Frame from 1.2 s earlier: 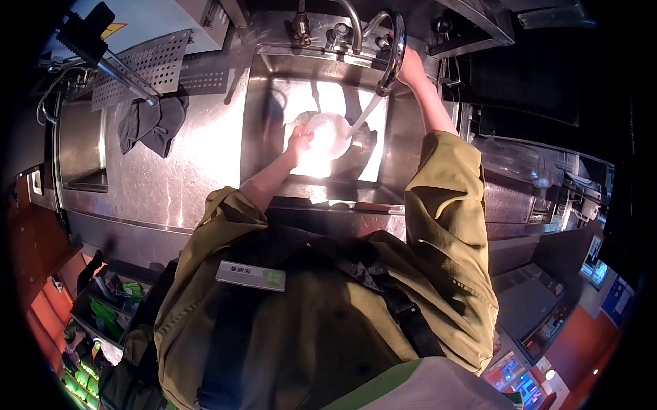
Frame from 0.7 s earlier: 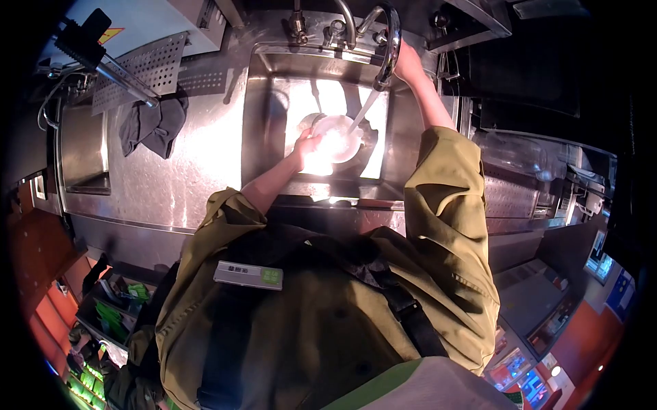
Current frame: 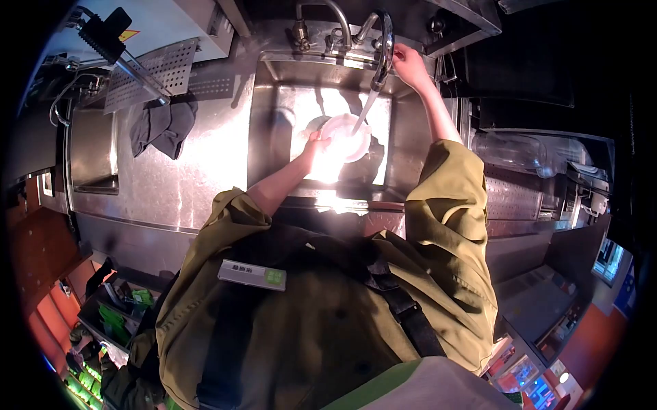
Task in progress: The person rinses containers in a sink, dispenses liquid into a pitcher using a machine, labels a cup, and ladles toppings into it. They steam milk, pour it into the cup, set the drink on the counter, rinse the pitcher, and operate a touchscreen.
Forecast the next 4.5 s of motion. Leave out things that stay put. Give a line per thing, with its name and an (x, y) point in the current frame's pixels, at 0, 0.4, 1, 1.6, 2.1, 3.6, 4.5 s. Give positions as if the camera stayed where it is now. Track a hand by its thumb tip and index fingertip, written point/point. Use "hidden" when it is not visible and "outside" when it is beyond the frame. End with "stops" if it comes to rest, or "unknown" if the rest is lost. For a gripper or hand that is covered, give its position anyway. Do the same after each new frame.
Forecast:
translucent plastic pitcher: (343, 140) (342, 140) (299, 146) (148, 173) (63, 208) (34, 198) hidden
left hand: (333, 138)/(327, 130) (330, 138)/(324, 130) (292, 137)/(289, 128) (177, 138)/(188, 129) (110, 130)/(132, 123) (123, 267)/(106, 267) (360, 357)/(371, 361)
right hand: (386, 55)/(389, 47) (386, 56)/(389, 54) (408, 87)/(400, 81) (353, 155)/(350, 146) (325, 169)/(324, 158) (332, 301)/(343, 297) (356, 368)/(366, 368)

